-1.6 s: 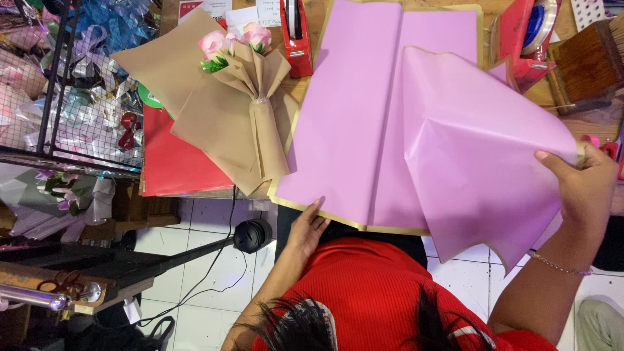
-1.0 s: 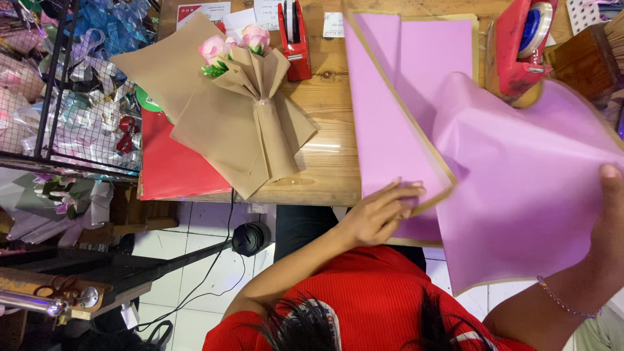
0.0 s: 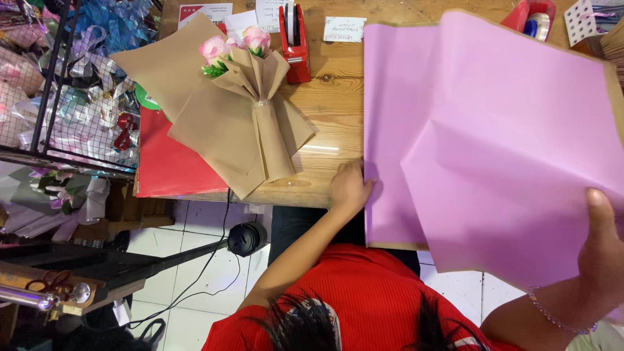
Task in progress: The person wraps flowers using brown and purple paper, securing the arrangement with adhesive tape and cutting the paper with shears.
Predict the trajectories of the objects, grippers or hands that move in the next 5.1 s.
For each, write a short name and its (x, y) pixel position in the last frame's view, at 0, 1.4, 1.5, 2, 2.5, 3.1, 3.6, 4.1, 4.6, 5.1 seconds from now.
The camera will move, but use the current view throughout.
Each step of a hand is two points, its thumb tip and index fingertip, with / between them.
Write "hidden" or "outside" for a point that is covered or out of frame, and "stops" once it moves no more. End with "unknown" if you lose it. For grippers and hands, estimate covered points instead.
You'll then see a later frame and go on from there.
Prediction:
large folded purple wrapping paper with gold border: (400, 122) (127, 95) (151, 98) (171, 118) (158, 120) stops
purple wrapping sheet with gold border: (517, 151) (444, 153) (443, 155) (441, 150) (446, 153) (450, 141) (456, 140) (455, 139) (452, 135) (450, 135)
pink rose bouquet in brown wrap: (261, 101) (261, 101) (261, 101) (261, 101) (261, 101) (294, 163) (299, 170) stops
brown wrapping paper: (200, 101) (200, 101) (200, 101) (200, 101) (236, 125) (229, 140) (233, 140) (243, 128) stops
red hot glue gun: hidden hidden hidden hidden hidden (211, 37) (213, 39) (213, 37) (210, 34) outside
left hand: (372, 180)/(361, 163) (116, 156)/(115, 148) (116, 160)/(116, 155) (120, 125)/(110, 120) (207, 32)/(193, 21) (233, 68)/(222, 69) (231, 62)/(212, 48) (228, 43)/(207, 48) (226, 41)/(211, 52) (231, 15)/(215, 8)
right hand: (598, 193)/(601, 191) (500, 138)/(510, 127) (497, 139)/(507, 128) (493, 140)/(502, 134) (499, 150)/(506, 161) (507, 139)/(515, 132) (507, 143)/(515, 149) (506, 143)/(515, 139) (502, 143)/(511, 141) (500, 140)/(510, 140)

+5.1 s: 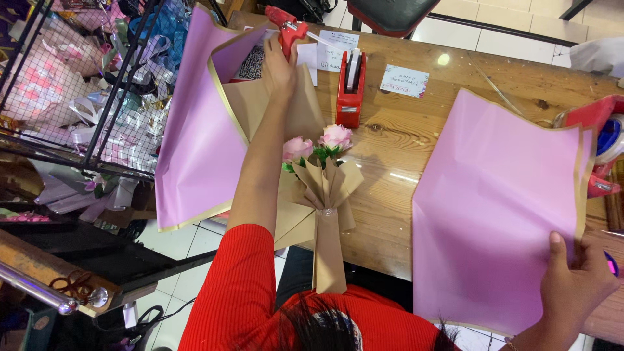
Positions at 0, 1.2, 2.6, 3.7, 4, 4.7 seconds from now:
purple wrapping sheet with gold border: (497, 213) (495, 210) (490, 203) (448, 181) (438, 174) (439, 182)
red hot glue gun: (289, 27) (286, 33) (297, 55) stops
left hand: (293, 44)/(279, 35) (295, 58)/(295, 47) (299, 103)/(296, 93) (259, 198)/(264, 188) (312, 244)/(301, 229) (389, 207)/(371, 184)
right hand: (554, 235)/(565, 238) (552, 236)/(560, 239) (547, 203)/(555, 203) (497, 194)/(503, 192) (484, 194)/(489, 189) (482, 227)/(493, 222)

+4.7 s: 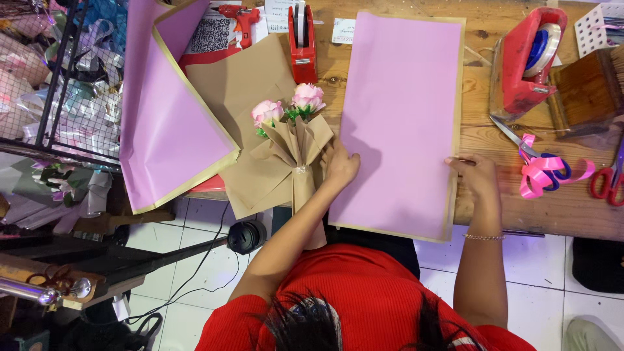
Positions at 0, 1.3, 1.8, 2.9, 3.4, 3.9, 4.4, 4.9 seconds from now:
purple wrapping sheet with gold border: (400, 125) (412, 127) (405, 133) (478, 145) (481, 123) (472, 107) (453, 130) (435, 170)
left hand: (357, 156)/(338, 138) (377, 136)/(373, 140) (369, 146)/(367, 148) (376, 137)/(380, 129) (400, 57)/(397, 69) (383, 45)/(387, 43) (373, 86)/(374, 84) (400, 129)/(402, 114)
right hand: (445, 160)/(456, 155) (462, 135)/(465, 131) (457, 151)/(462, 155) (588, 151)/(597, 137) outside/(589, 142) (586, 81)/(613, 70) (558, 123)/(605, 81) (453, 139)/(460, 137)

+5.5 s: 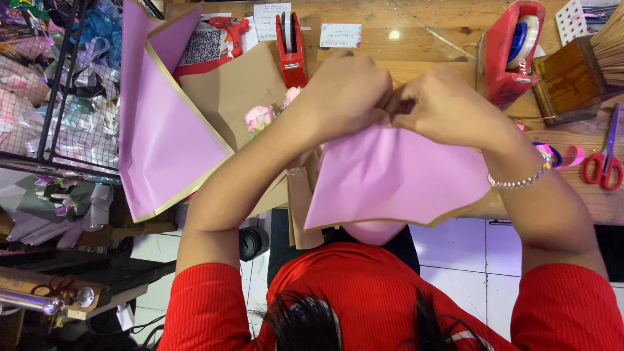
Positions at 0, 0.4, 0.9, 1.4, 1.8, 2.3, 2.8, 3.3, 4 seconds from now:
purple wrapping sheet with gold border: (395, 175) (407, 140) (438, 106) (394, 175) (385, 160) (380, 155) (384, 161) (402, 144) (371, 104)
left hand: (383, 119)/(371, 112) (384, 80)/(346, 78) (405, 51)/(402, 52) (371, 85)/(371, 83) (356, 94)/(355, 93) (337, 88)/(338, 86) (356, 94)/(347, 93) (373, 66)/(366, 61) (361, 168)/(369, 153)
right hand: (387, 121)/(392, 123) (390, 85)/(392, 81) (459, 51)/(457, 45) (380, 89)/(381, 85) (389, 99)/(389, 95) (434, 93)/(431, 89) (419, 106)/(425, 67) (425, 105)/(429, 103) (434, 111)/(431, 110)

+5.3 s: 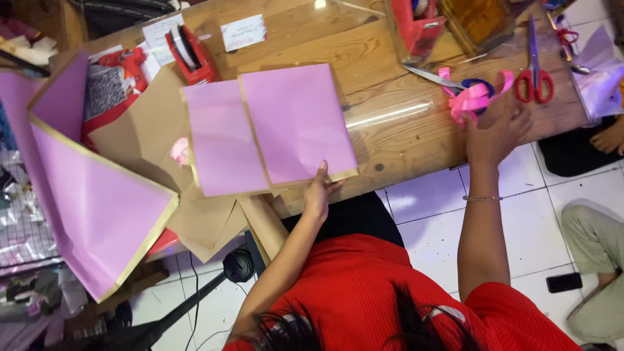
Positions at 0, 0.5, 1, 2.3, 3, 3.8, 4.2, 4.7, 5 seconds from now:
purple wrapping sheet with gold border: (268, 129) (270, 126) (271, 124) (253, 109) (262, 114) (267, 125) (261, 135) (264, 143) (268, 147)
pink ribbon bow: (470, 99) (421, 99) (427, 112) stops
blue-handled scissors: (450, 85) (450, 85) (458, 96) (362, 195) (365, 182) (371, 179) (364, 175) (361, 173) (361, 170)
left hand: (325, 163)/(331, 164) (324, 157)/(329, 163) (324, 160)/(329, 159) (307, 136)/(318, 140) (319, 145)/(329, 149) (334, 157)/(342, 165) (333, 168)/(330, 197) (336, 177)/(330, 206) (337, 182)/(335, 208)
right hand: (463, 113)/(513, 90) (405, 118)/(419, 96) (467, 116)/(481, 100) (379, 208)/(359, 222) (381, 191)/(360, 206) (396, 181)/(370, 201) (392, 178)/(363, 199) (386, 172)/(361, 192) (384, 167)/(359, 189)

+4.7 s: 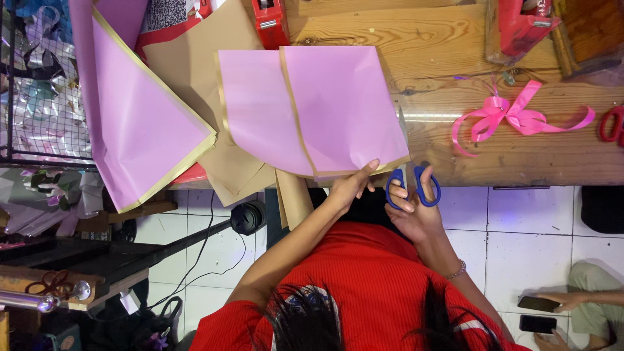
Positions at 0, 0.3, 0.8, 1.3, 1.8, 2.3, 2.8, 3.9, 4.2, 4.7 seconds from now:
purple wrapping sheet with gold border: (312, 109) (314, 114) (316, 120) (320, 126) (324, 130) (322, 133) (331, 144) (357, 129) (320, 92) (353, 124)
smaller purple paper piece with gold border: hidden hidden hidden hidden hidden hidden hidden (392, 146) (392, 134) (529, 110)
blue-handled scissors: (408, 164) (407, 161) (408, 155) (405, 147) (408, 138) (403, 122) (425, 112) (433, 102) stops
left hand: (377, 161)/(363, 189) (377, 167)/(367, 192) (375, 178)/(367, 192) (371, 191)/(371, 203) (370, 198)/(371, 207) (373, 199)/(372, 209) (377, 214)/(377, 219) (370, 218)/(359, 185) (336, 164)/(335, 160) (337, 160)/(332, 168)
right hand: (432, 169)/(399, 183) (432, 164)/(398, 180) (432, 159)/(396, 175) (432, 149)/(397, 164) (433, 138)/(399, 152) (429, 121)/(396, 136) (446, 108)/(414, 121) (439, 102)/(450, 94) (451, 110)/(457, 108) (558, 163)/(570, 155)

